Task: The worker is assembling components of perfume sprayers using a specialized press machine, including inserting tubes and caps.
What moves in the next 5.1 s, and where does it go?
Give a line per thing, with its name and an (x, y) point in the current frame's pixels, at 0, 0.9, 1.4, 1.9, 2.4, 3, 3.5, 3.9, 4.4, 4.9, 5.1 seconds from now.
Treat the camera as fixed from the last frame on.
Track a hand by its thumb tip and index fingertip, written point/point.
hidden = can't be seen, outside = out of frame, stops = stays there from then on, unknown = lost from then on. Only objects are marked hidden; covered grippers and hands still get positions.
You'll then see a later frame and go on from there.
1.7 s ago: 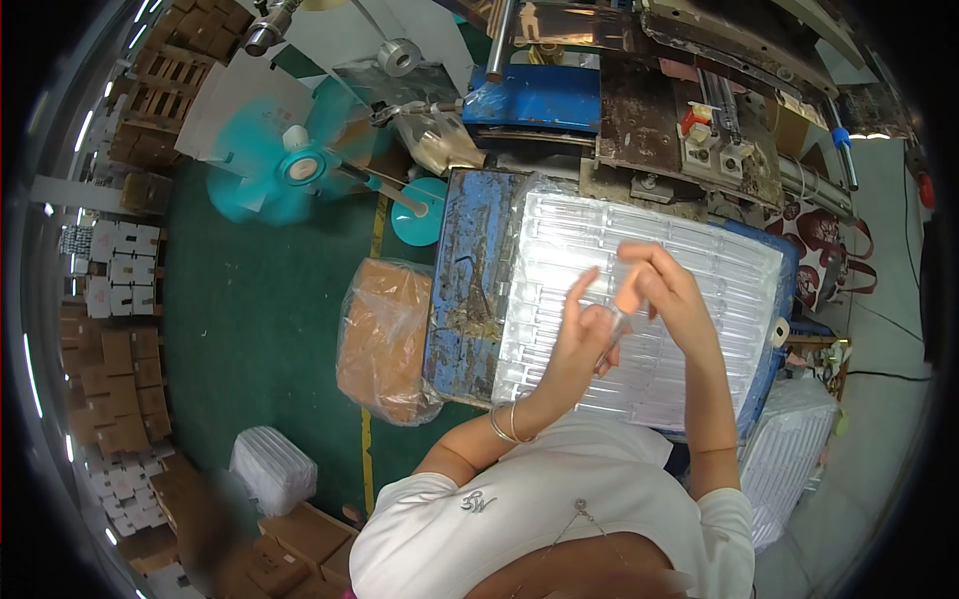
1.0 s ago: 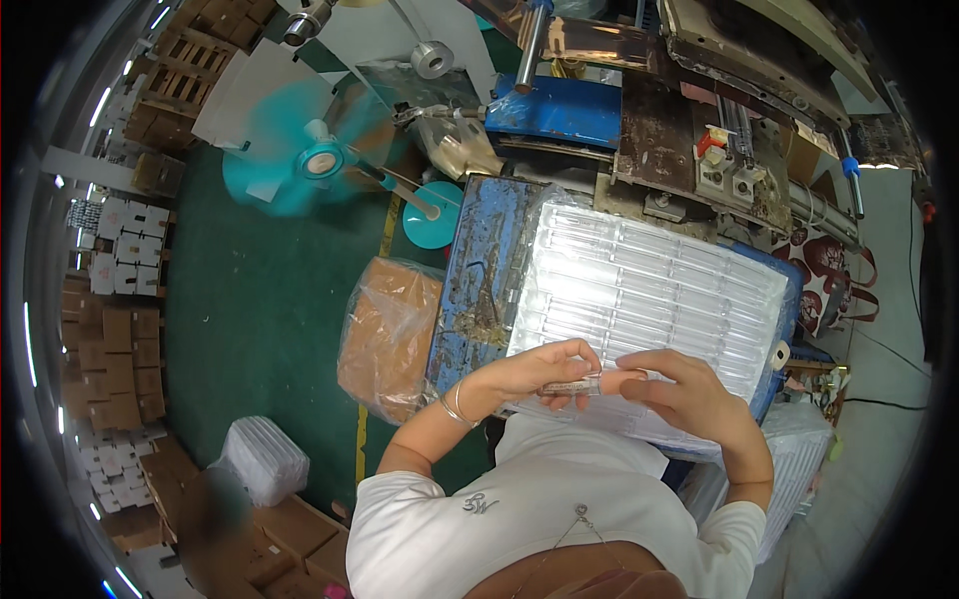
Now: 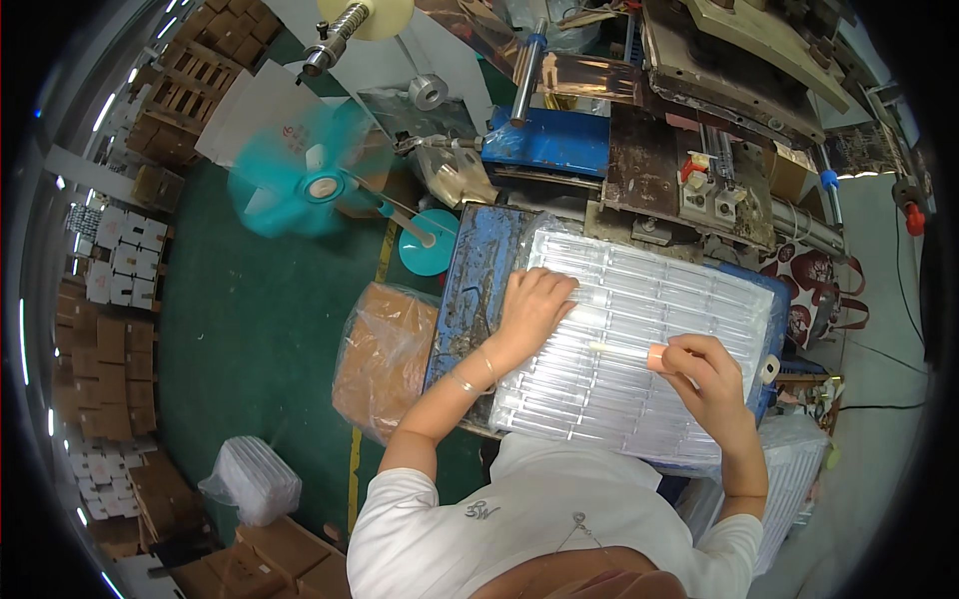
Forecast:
peach applicator cap: (661, 358) (614, 330) (650, 348) (612, 381) (611, 375) (607, 375) (594, 375) (583, 362) (506, 264) (510, 267) (512, 269)
clear tube with silver collar: hidden (520, 335) (550, 353) (577, 400) (576, 394) (572, 390) (556, 380) (547, 367) (493, 288) (500, 293) (502, 295)
clear plastic tube: hidden hidden hidden hidden hidden hidden hidden hidden hidden (772, 254) (771, 222)
left hand: (570, 304)/(572, 282) (511, 350)/(501, 330) (541, 367)/(538, 343) (567, 413)/(573, 394) (572, 406)/(576, 384) (568, 403)/(574, 382) (548, 385)/(552, 369) (543, 376)/(534, 333) (497, 294)/(480, 278) (730, 204)/(733, 173) (737, 185)/(748, 162)
right hand: (665, 374)/(666, 359) (624, 350)/(624, 319) (659, 371)/(656, 346) (612, 377)/(615, 371) (616, 359)/(616, 350) (620, 357)/(616, 345) (599, 372)/(599, 360) (576, 342)/(575, 339) (579, 344)/(583, 327) (789, 257)/(781, 235) (785, 219)/(780, 205)

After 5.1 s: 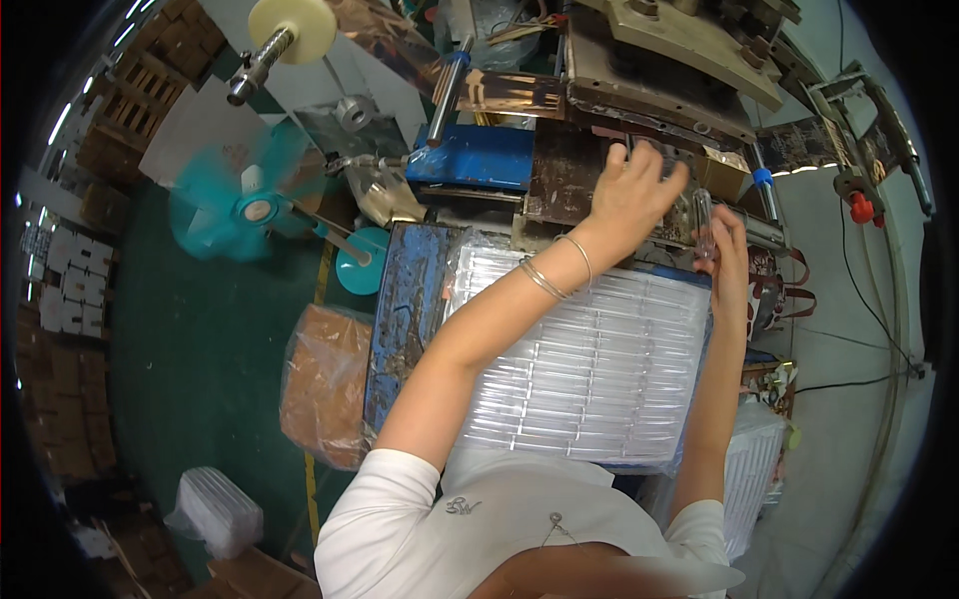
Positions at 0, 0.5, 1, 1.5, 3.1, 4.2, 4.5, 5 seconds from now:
clear plastic tube: (656, 162) (562, 426) (542, 426) (547, 406) hidden hidden hidden hidden
clear plastic tube: (703, 225) (650, 166) (652, 164) (651, 165) (635, 179) (661, 162) (598, 352) (572, 413)
clear plastic tube: hidden hidden hidden hidden (500, 364) (710, 228) (654, 170) (642, 165)
left hand: (666, 191)/(676, 168) (552, 402)/(554, 404) (553, 399)/(564, 417) (558, 419)/(550, 400) (446, 320)/(437, 299) (673, 196)/(678, 171) (597, 368)/(597, 338) (579, 427)/(577, 402)
right hand: (717, 221)/(713, 207) (658, 146)/(665, 142) (667, 149)/(666, 138) (666, 150)/(663, 138) (529, 370)/(532, 350) (719, 220)/(719, 202) (660, 162)/(664, 152) (662, 149)/(660, 138)

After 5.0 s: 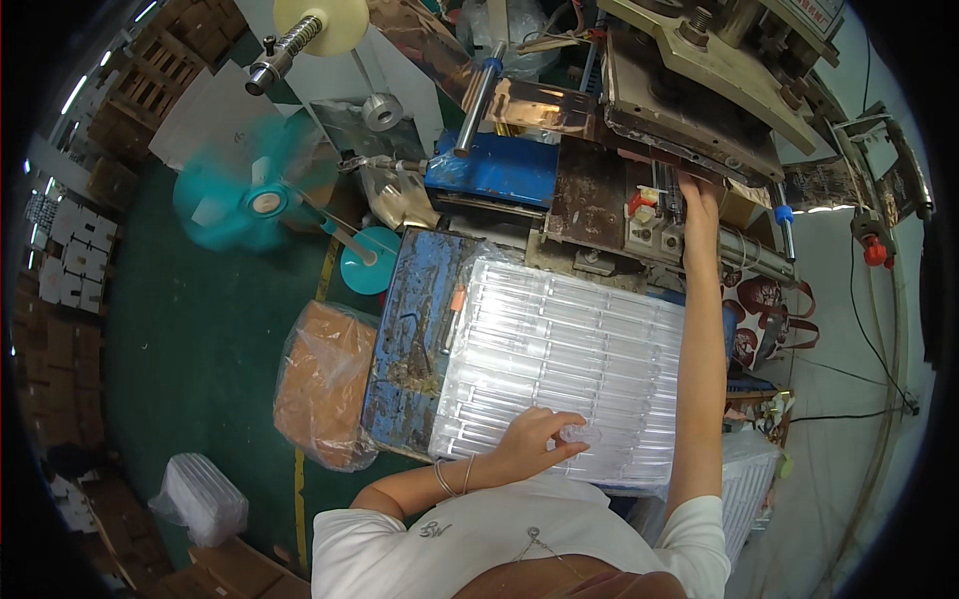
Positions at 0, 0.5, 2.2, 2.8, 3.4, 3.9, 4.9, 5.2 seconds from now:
clear plastic tube: (574, 434) (559, 410) (486, 385) hidden hidden hidden hidden hidden
clear plastic tube: (673, 195) (673, 194) (664, 208) (664, 208) (664, 208) (694, 192) (560, 427) (558, 423)
clear plastic tube: hidden hidden hidden (507, 423) (694, 306) (730, 256) (672, 194) (672, 193)
left hand: (581, 449)/(581, 424) (573, 424)/(570, 398) (504, 391)/(497, 362) (481, 369)/(483, 340) (589, 296)/(596, 272) (690, 226)/(693, 200) (568, 448)/(564, 422) (569, 444)/(564, 418)
right hand: (687, 174)/(684, 162) (685, 173)/(683, 162) (704, 268)/(712, 247) (533, 430)/(531, 406) (717, 312)/(705, 290) (745, 256)/(738, 241) (688, 174)/(683, 167) (687, 173)/(683, 168)

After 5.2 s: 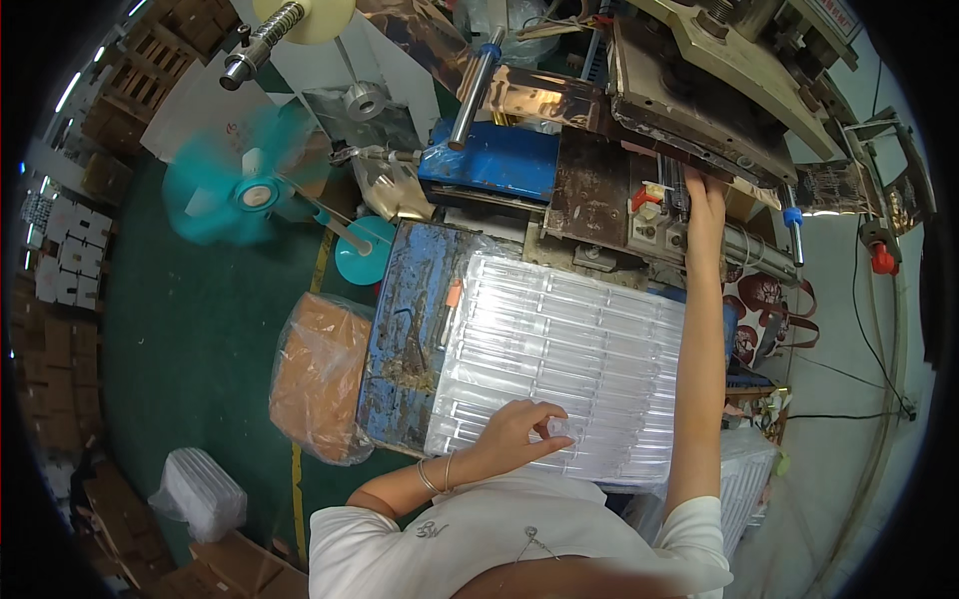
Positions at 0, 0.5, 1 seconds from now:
clear plastic tube: (556, 428) (553, 424) (495, 393)
left hand: (566, 445)/(561, 418) (564, 442)/(562, 415) (513, 407)/(504, 374)
right hand: (693, 169)/(688, 163) (694, 169)/(690, 162) (727, 218)/(727, 203)

